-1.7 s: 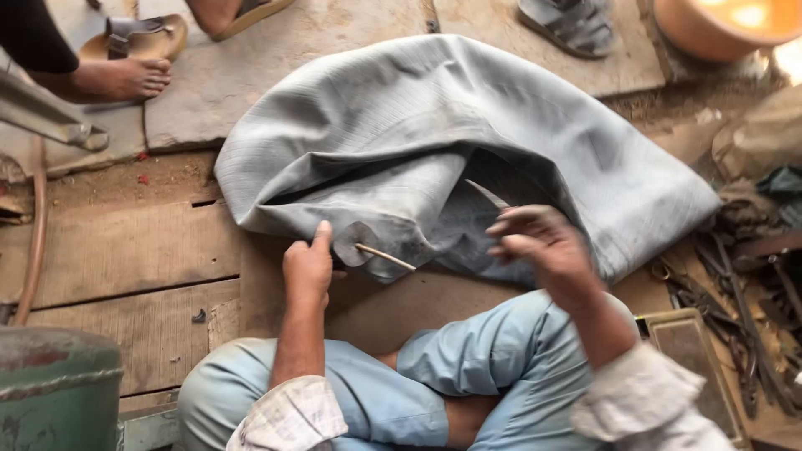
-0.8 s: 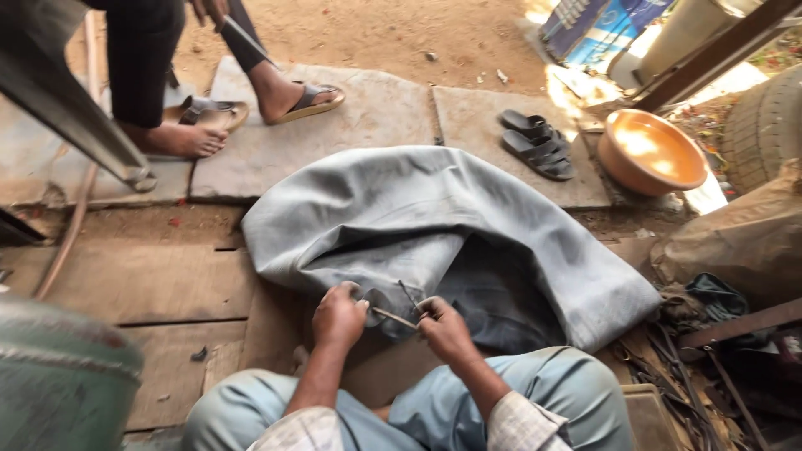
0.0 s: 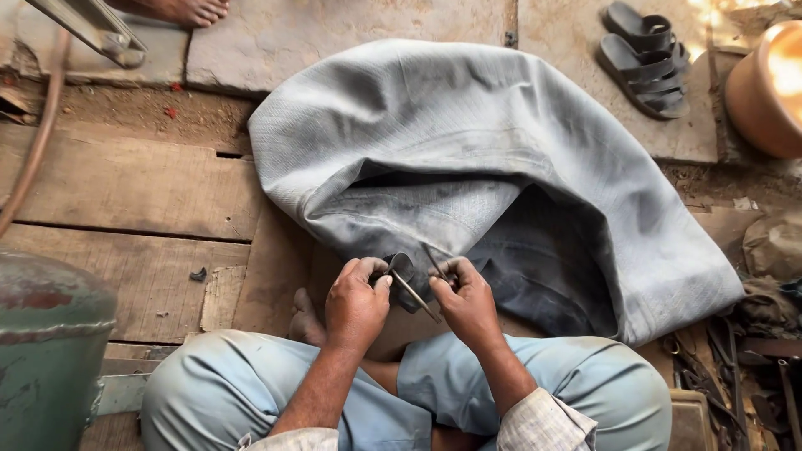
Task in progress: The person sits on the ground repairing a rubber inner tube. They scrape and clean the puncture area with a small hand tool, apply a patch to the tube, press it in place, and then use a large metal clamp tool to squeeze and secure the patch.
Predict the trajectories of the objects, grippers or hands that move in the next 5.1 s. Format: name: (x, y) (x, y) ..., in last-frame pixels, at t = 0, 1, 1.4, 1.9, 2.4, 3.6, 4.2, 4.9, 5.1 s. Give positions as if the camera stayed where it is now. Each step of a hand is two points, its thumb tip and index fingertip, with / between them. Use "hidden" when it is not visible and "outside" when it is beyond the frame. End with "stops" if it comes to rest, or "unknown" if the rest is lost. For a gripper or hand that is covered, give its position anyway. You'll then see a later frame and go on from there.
gray rubber inner tube: (489, 175) (468, 163) (466, 163) (467, 165) (472, 172) (453, 170) (476, 169) stops
small metal hand tool: (436, 264) (420, 255) (420, 267) (411, 281) (411, 288) (391, 276) (376, 268) (392, 273) (404, 268)
left hand: (388, 279)/(384, 275) (389, 275)/(387, 282) (388, 271)/(386, 274) (388, 274)/(381, 279) (386, 248)/(354, 280) (371, 245)/(361, 265) (354, 241)/(346, 261) (368, 265)/(356, 272) (379, 273)/(368, 279)
right hand: (435, 279)/(436, 276) (412, 271)/(410, 265) (423, 276)/(419, 263) (415, 292)/(412, 280) (413, 296)/(410, 287) (393, 284)/(387, 275) (379, 268)/(377, 260) (400, 283)/(396, 273) (405, 281)/(405, 266)

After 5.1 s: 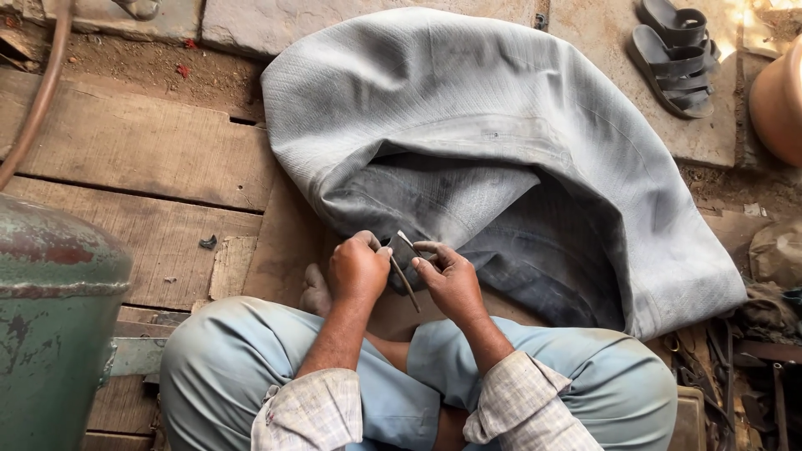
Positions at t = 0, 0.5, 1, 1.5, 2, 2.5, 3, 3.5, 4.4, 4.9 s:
small metal hand tool: (415, 248) (411, 271) (405, 269) (403, 267) (394, 252) (385, 237) (411, 257) (398, 256) (396, 252) hidden
left hand: (388, 252)/(377, 257) (385, 257)/(377, 264) (379, 227)/(350, 251) (370, 220)/(353, 242) (381, 219)/(376, 241) (370, 206)/(365, 236) (371, 200)/(360, 230) (386, 218)/(357, 229) (377, 221)/(364, 229) (377, 219)/(365, 234)
right hand: (415, 261)/(415, 247) (416, 279)/(408, 267) (407, 274)/(403, 263) (403, 273)/(402, 267) (388, 244)/(389, 241) (387, 240)/(387, 235) (411, 270)/(413, 259) (402, 266)/(402, 258) (401, 258)/(399, 253) (388, 235)/(389, 232)

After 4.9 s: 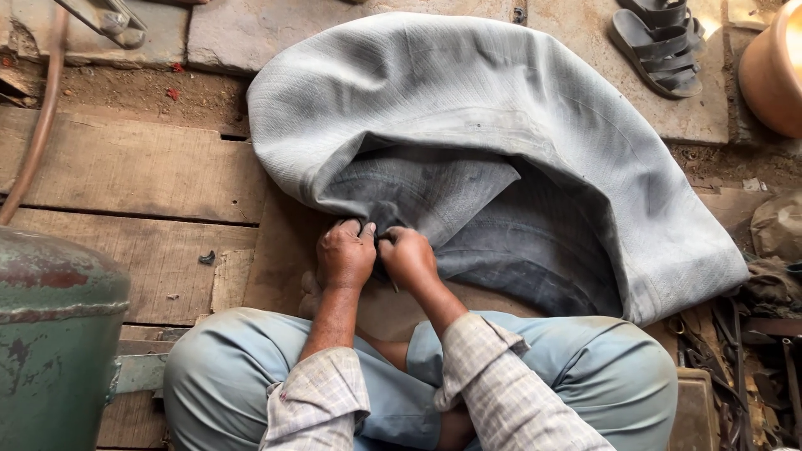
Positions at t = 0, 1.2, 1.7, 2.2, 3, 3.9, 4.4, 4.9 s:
small metal hand tool: hidden (389, 263) (374, 254) (384, 257) (399, 262) (387, 255) (387, 234) (383, 239)
left hand: (372, 224)/(362, 239) (359, 239)/(341, 249) (358, 235)/(344, 243) (360, 236)/(343, 246) (369, 231)/(351, 236) (384, 224)/(382, 223) (384, 220)/(383, 217) (370, 214)/(343, 229)
right hand: (384, 238)/(386, 236) (385, 270)/(385, 257) (376, 260)/(371, 250) (375, 263)/(374, 258) (405, 269)/(405, 261) (388, 259)/(386, 252) (383, 238)/(382, 237) (387, 243)/(382, 233)

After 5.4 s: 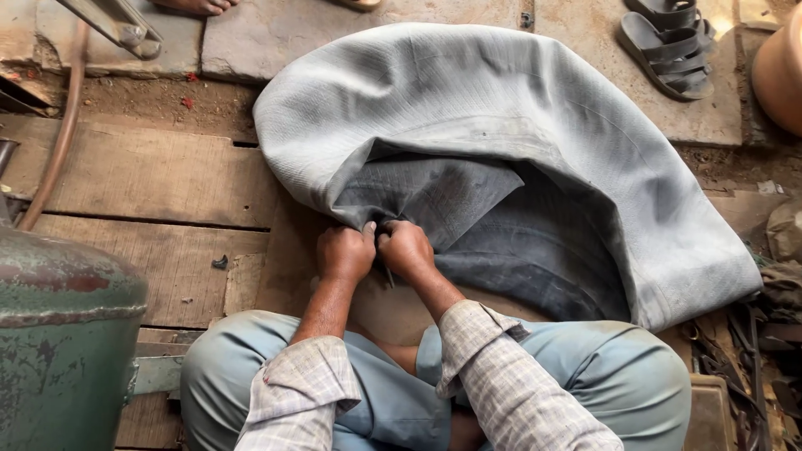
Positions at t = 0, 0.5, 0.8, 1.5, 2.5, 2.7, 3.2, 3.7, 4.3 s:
small metal hand tool: (392, 243) (393, 243) (398, 257) (383, 256) (388, 268) (399, 275) (398, 294) (412, 252) (409, 267)
left hand: (373, 223)/(357, 244) (364, 224)/(348, 243) (364, 228)/(346, 244) (363, 234)/(342, 249) (382, 262)/(352, 257) (389, 267)/(361, 262) (368, 241)/(357, 262) (371, 239)/(358, 258) (380, 238)/(357, 256)
right hand: (382, 235)/(382, 230) (395, 245)/(397, 238) (404, 269)/(405, 258) (379, 262)/(384, 254) (390, 276)/(399, 271) (399, 288)/(411, 287) (384, 299)/(412, 275) (406, 262)/(406, 261) (402, 283)/(416, 270)

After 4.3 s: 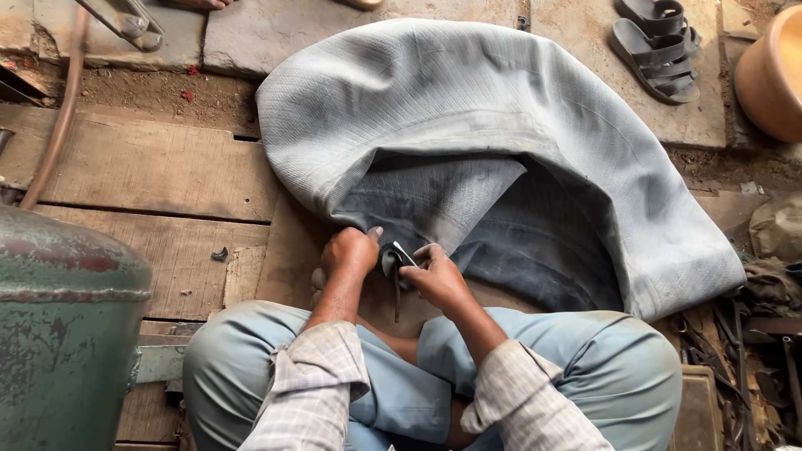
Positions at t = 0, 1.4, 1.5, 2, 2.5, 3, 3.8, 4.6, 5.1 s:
small metal hand tool: (407, 257) (417, 249) (415, 259) (402, 262) (390, 256) (387, 247) (389, 245) (397, 261) (388, 259)
right hand: (400, 272)/(414, 261) (426, 247)/(417, 266) (417, 270)/(411, 251) (403, 270)/(405, 262) (392, 264)/(389, 257) (381, 249)/(382, 247) (387, 243)/(385, 241) (402, 265)/(405, 262) (391, 268)/(392, 263)

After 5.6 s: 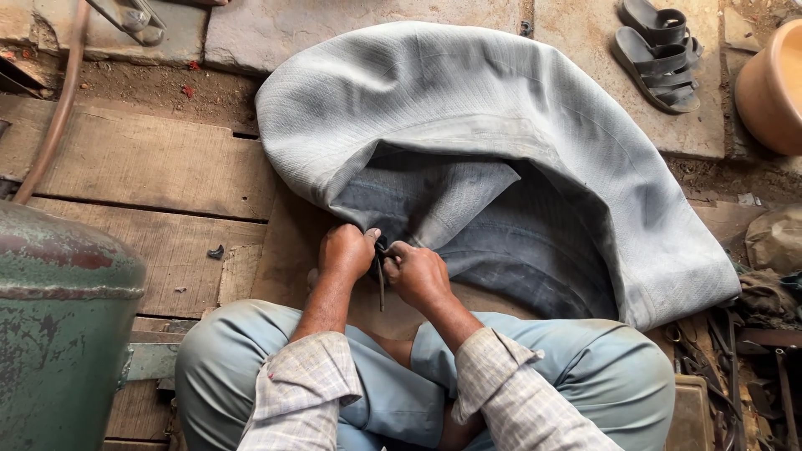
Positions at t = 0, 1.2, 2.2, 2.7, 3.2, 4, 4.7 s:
small metal hand tool: (387, 253) (397, 281) (389, 263) (388, 249) (393, 258) (391, 258) (382, 244)
right hand: (388, 261)/(390, 254) (400, 291)/(407, 287) (387, 269)/(395, 268) (393, 248)/(392, 251) (397, 266)/(401, 262) (391, 264)/(395, 260) (380, 242)/(383, 243)

